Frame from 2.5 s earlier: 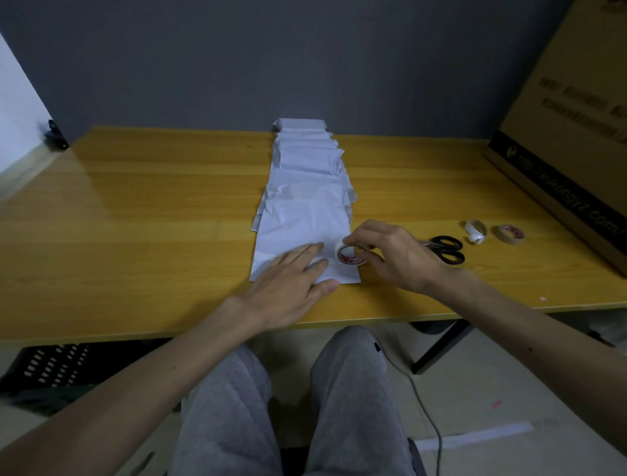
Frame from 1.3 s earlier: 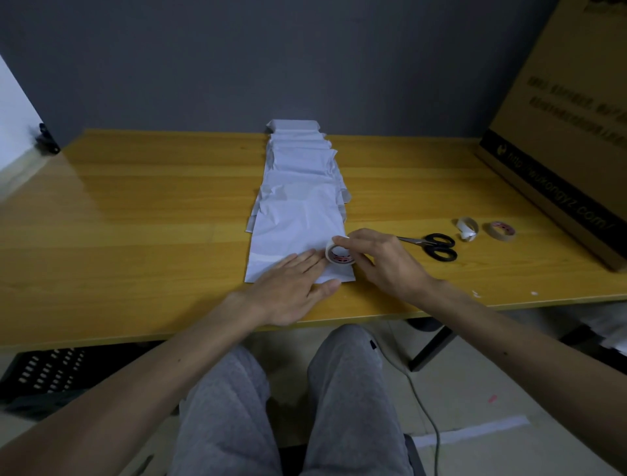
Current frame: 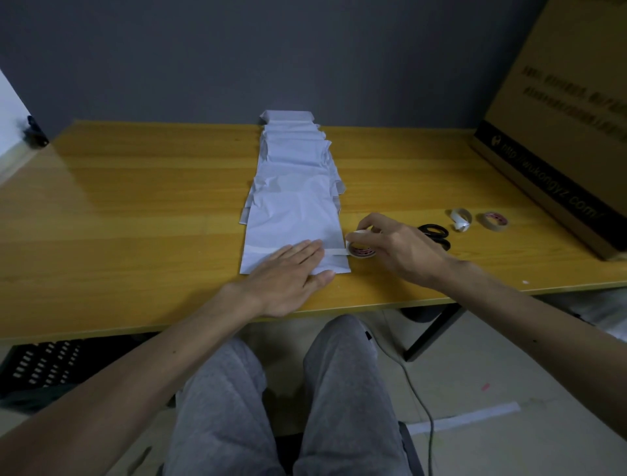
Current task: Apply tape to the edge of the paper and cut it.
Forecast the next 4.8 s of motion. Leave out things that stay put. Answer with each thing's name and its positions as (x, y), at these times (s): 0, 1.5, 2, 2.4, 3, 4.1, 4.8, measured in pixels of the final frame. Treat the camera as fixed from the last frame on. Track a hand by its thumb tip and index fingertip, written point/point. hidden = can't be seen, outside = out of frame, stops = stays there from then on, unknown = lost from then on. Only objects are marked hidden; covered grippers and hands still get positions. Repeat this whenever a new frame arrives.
white tape roll: (362, 245) (353, 244) (353, 244) (352, 243) (352, 243) (365, 217) (361, 214)
black-handled scissors: (431, 236) (431, 236) (431, 236) (431, 236) (431, 236) (419, 233) (417, 237)
left hand: (331, 272)/(326, 244) (348, 276)/(339, 242) (348, 277)/(343, 243) (343, 271)/(340, 244) (344, 272)/(342, 244) (354, 208)/(355, 208) (350, 204)/(350, 204)
right hand: (378, 243)/(349, 236) (361, 236)/(351, 225) (364, 234)/(355, 235) (361, 239)/(350, 234) (365, 233)/(352, 231) (442, 238)/(436, 232) (415, 246)/(438, 253)

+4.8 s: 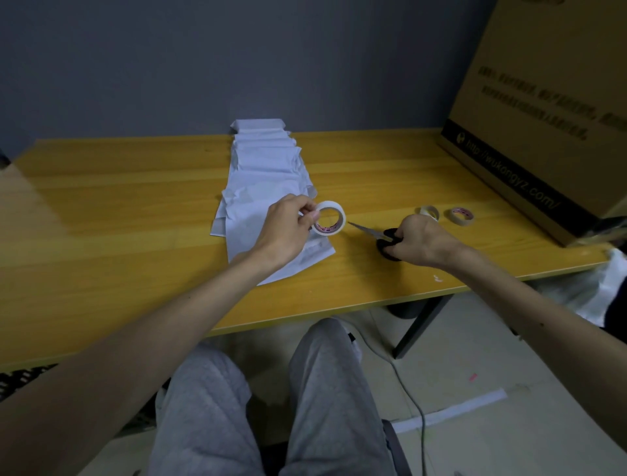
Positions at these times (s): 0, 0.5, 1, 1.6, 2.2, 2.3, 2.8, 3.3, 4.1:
white tape roll: (328, 218) (326, 215) (327, 210) (323, 209) (312, 208) (309, 215) (311, 229) (336, 222) (347, 233)
black-handled scissors: (383, 238) (373, 246) (352, 240) (350, 236) (354, 237) (356, 235) (376, 238) (381, 235) (381, 235)
left hand: (316, 209)/(317, 209) (314, 207)/(315, 211) (314, 203)/(315, 207) (309, 202)/(309, 217) (301, 204)/(302, 212) (295, 212)/(297, 218) (296, 221)/(298, 228) (324, 212)/(327, 221) (325, 249)/(323, 243)
right hand: (383, 245)/(404, 251) (363, 256)/(390, 255) (343, 247)/(379, 248) (343, 241)/(373, 243) (349, 239)/(378, 249) (354, 238)/(380, 251) (379, 247)/(394, 244) (341, 217)/(347, 218) (343, 226)/(348, 233)

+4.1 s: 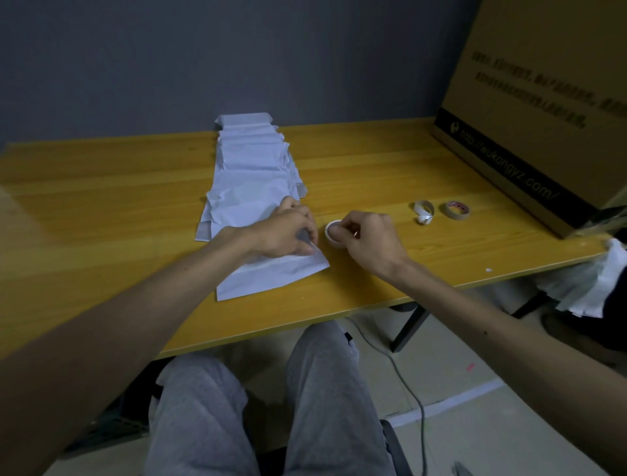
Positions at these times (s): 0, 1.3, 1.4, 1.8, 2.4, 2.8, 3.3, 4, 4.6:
left hand: (316, 251)/(315, 245) (321, 238)/(316, 239) (321, 237)/(316, 240) (320, 238)/(316, 239) (319, 239)/(317, 232) (318, 240)/(317, 242) (318, 246)/(315, 250) (269, 255)/(273, 231) (221, 269)/(221, 258)
right hand: (334, 227)/(340, 234) (328, 247)/(326, 245) (327, 246)/(325, 241) (326, 244)/(321, 241) (326, 246)/(320, 250) (325, 245)/(321, 249) (324, 251)/(321, 256) (324, 257)/(328, 261) (231, 268)/(242, 270)

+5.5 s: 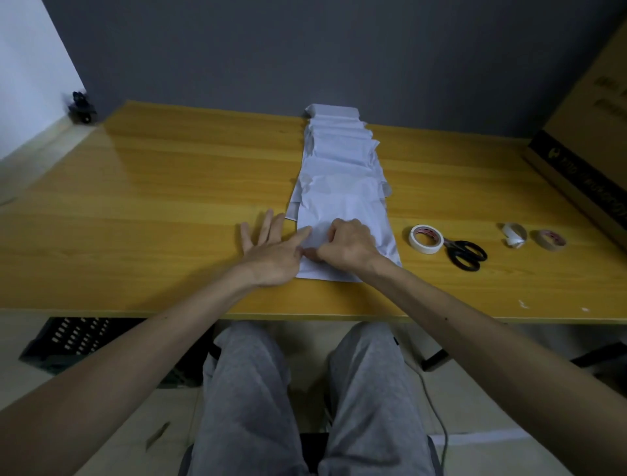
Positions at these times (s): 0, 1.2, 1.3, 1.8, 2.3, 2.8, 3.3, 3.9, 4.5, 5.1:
white paper bag: (345, 224) (342, 225) (342, 226) (345, 226) (345, 226) (343, 228) (313, 236) (320, 233) (319, 233) (308, 231)
left hand: (299, 244)/(309, 225) (298, 236)/(313, 213) (310, 234)/(324, 212) (314, 250)/(318, 224) (313, 248)/(318, 224) (312, 249)/(318, 224) (288, 256)/(292, 230) (321, 257)/(324, 229) (322, 258)/(326, 229) (310, 257)/(317, 230)
right hand: (302, 246)/(329, 237) (322, 253)/(346, 242) (322, 252)/(344, 243) (322, 255)/(351, 244) (346, 255)/(377, 233) (356, 256)/(362, 238) (330, 261)/(324, 242) (329, 259)/(350, 211) (355, 262)/(377, 211) (373, 264)/(371, 216)

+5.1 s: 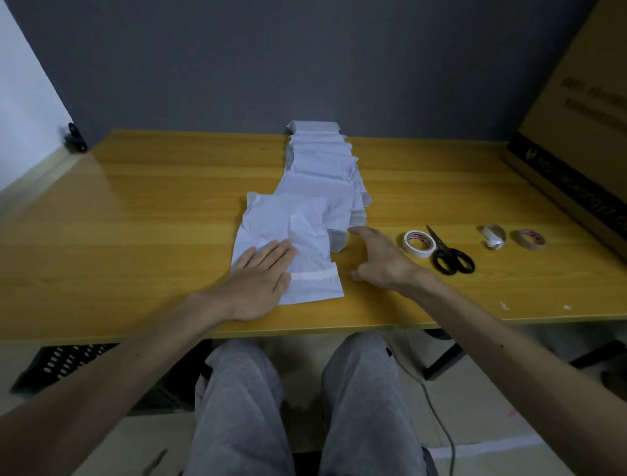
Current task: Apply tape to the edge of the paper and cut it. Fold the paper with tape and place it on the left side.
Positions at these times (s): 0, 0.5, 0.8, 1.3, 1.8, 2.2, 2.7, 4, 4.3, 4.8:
white paper bag: (285, 245) (286, 253) (283, 252) (250, 243) (220, 185) (215, 157) (212, 147) stops
white paper bag: (318, 192) (318, 192) (318, 192) (318, 192) (318, 192) (318, 192) (318, 192) (318, 223) (320, 221) (320, 227)
left hand: (289, 271)/(296, 243) (264, 222)/(251, 196) (268, 227)/(253, 198) (233, 211)/(223, 189) (203, 161)/(196, 142) (206, 143)/(201, 126) (221, 150)/(215, 131) (300, 253)/(306, 252) (311, 261)/(313, 264) (308, 270)/(312, 254)
right hand: (353, 274)/(349, 227) (315, 224)/(325, 205) (304, 227)/(315, 233) (266, 208)/(274, 216) (231, 157)/(235, 165) (227, 137)/(228, 145) (248, 150)/(249, 148) (328, 272)/(327, 255) (344, 276)/(327, 244) (350, 266)/(333, 248)

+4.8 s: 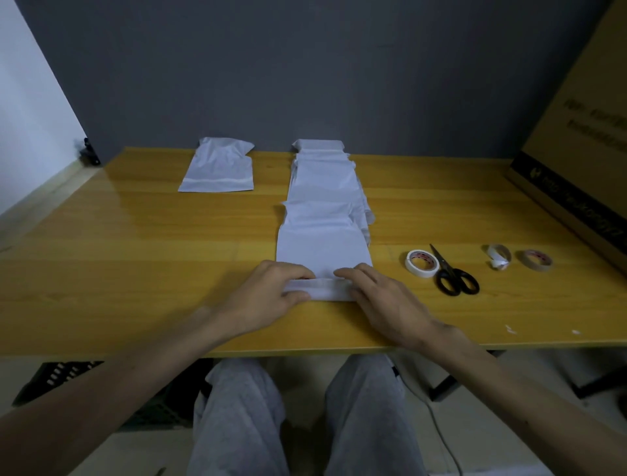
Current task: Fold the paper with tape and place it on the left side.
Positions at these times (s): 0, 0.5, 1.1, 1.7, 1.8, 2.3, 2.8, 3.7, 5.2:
left hand: (310, 290)/(314, 274) (297, 280)/(304, 258) (309, 286)/(322, 265) (306, 291)/(321, 270) (306, 291)/(320, 270) (278, 288)/(287, 262) (312, 291)/(313, 260) stops
right hand: (352, 287)/(335, 268) (346, 281)/(340, 259) (330, 288)/(329, 261) (319, 284)/(318, 255) (318, 287)/(317, 255) (323, 288)/(320, 255) (320, 289)/(320, 256) (361, 290)/(356, 257) (320, 291)/(320, 257)

